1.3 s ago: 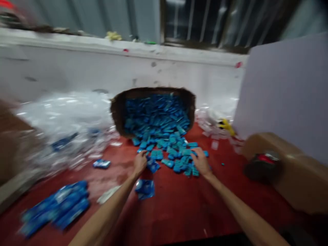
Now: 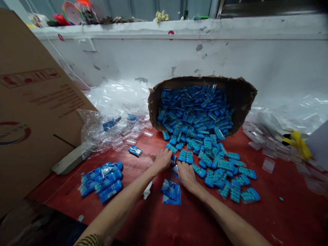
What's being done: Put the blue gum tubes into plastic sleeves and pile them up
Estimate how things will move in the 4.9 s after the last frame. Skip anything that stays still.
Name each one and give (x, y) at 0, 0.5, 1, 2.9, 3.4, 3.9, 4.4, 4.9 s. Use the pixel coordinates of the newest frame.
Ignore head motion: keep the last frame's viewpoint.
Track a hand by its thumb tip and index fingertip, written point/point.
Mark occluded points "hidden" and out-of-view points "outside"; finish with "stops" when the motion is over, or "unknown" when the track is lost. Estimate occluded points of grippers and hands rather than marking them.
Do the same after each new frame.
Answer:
cardboard box of blue gum tubes: (201, 109) (201, 109) (201, 109) (223, 121) (226, 132) stops
bunch of sleeved blue gum packs: (174, 164) (159, 159) (155, 159) stops
crumpled white cloth: (147, 190) (147, 190) (147, 190) (147, 190) (135, 192) (146, 192) (151, 190) (147, 189)
stack of flat blue sleeves: (171, 191) (171, 191) (171, 191) (171, 191) (170, 192) (164, 200) (163, 202) (168, 203)
left hand: (172, 161)/(173, 154) (154, 154)/(159, 154) (151, 133)/(145, 128) (164, 135)/(162, 131) (155, 198)/(155, 185) (146, 192)/(146, 180) (149, 190)/(151, 187) (163, 209)/(160, 196)
right hand: (179, 170)/(176, 167) (162, 156)/(157, 154) (203, 126)/(208, 123) (273, 147)/(275, 141) (172, 194)/(172, 187) (163, 197)/(161, 186) (162, 191)/(161, 189) (177, 193)/(174, 190)

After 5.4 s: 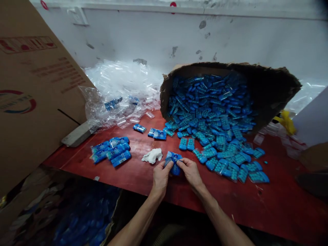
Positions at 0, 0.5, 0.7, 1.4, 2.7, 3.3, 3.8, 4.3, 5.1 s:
stack of flat blue sleeves: (174, 162) (173, 161) (175, 161) (183, 157) stops
blue plastic sleeve: (170, 163) (162, 163) (165, 159) (175, 160) (178, 164) (178, 168) (183, 171) (178, 166) (178, 168)
blue gum tube: (200, 156) (200, 156) (200, 156) (200, 156) (197, 161) (199, 164) (195, 162) (195, 163) (194, 173)
left hand: (173, 162)/(173, 163) (165, 163)/(164, 167) (170, 159)/(169, 162) (178, 160)/(176, 162) (173, 163)/(174, 168) (175, 164)/(177, 172) (180, 168)/(179, 174) (173, 166)/(174, 171) (171, 165)/(174, 171)
right hand: (176, 160)/(175, 164) (179, 157)/(176, 158) (183, 156)/(182, 148) (180, 160)/(181, 165) (193, 164)/(192, 153) (196, 165)/(197, 155) (189, 166)/(188, 158) (198, 168)/(198, 160) (196, 170)/(191, 169)

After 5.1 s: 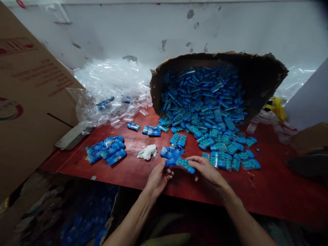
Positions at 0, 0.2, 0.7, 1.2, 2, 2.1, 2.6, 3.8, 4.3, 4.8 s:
blue gum tube: (186, 165) (186, 167) (185, 169) (183, 169) stops
right hand: (188, 162)/(184, 162) (188, 163)/(183, 164) (186, 165)/(182, 165) (185, 166)/(182, 164) stops

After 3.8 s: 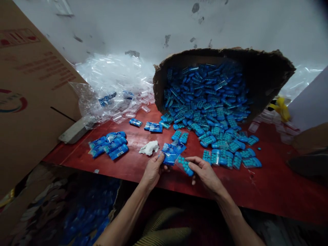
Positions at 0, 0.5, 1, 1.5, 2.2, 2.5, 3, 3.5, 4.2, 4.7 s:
blue plastic sleeve: (170, 159) (170, 159) (169, 159) (169, 161) (170, 162) (171, 162) (178, 162) (180, 163) (174, 166) (175, 168)
blue gum tube: (186, 166) (185, 166) (185, 167) (185, 170) (184, 171) (183, 171) (184, 169) (185, 167) (179, 170) (179, 171)
left hand: (165, 154)/(168, 161) (164, 154)/(168, 161) (164, 155)/(167, 161) (166, 156)/(167, 161) (168, 158)/(169, 161) (170, 157)/(171, 158) (182, 156)/(182, 157) (187, 162)/(189, 161) (180, 166)/(185, 168) (183, 171)/(187, 170)
right hand: (187, 164)/(184, 161) (187, 164)/(184, 161) (187, 164)/(184, 161) (186, 166)/(183, 164) (187, 168)/(182, 164) (187, 169)/(183, 164) (191, 167)/(188, 164) (197, 172)/(189, 153) (184, 173)/(180, 156) (187, 173)/(180, 162)

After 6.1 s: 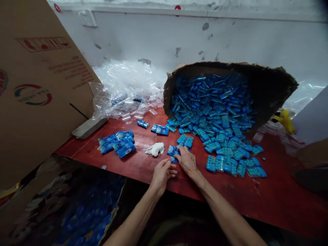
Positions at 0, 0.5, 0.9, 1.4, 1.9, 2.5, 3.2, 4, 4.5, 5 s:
blue plastic sleeve: (174, 156) (173, 156) (175, 162) (179, 165) (183, 167) (177, 168) (177, 168) (175, 169) stops
blue gum tube: (211, 163) (211, 163) (211, 163) (211, 163) (211, 163) (196, 164) (190, 172) stops
left hand: (172, 160)/(171, 161) (176, 158)/(175, 159) (177, 160)/(176, 162) (183, 160)/(182, 165) (181, 164)/(181, 171) (172, 165)/(174, 171) stops
right hand: (176, 154)/(178, 152) (180, 158)/(177, 160) (180, 158)/(179, 162) (184, 160)/(185, 168) (196, 161)/(197, 166) (196, 169)/(194, 160) (192, 177)/(188, 167) stops

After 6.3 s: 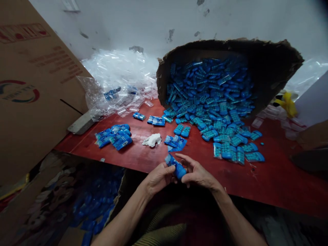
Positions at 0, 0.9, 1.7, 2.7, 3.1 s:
blue plastic sleeve: (174, 165) (127, 136) (133, 127) stops
blue gum tube: (178, 170) (128, 135) (133, 128) stops
left hand: (176, 166)/(180, 165) (125, 140)/(138, 139) unknown
right hand: (182, 181)/(176, 154) (179, 156)/(176, 159) (177, 151)/(176, 146) (178, 149)/(180, 155) (180, 144)/(181, 151)

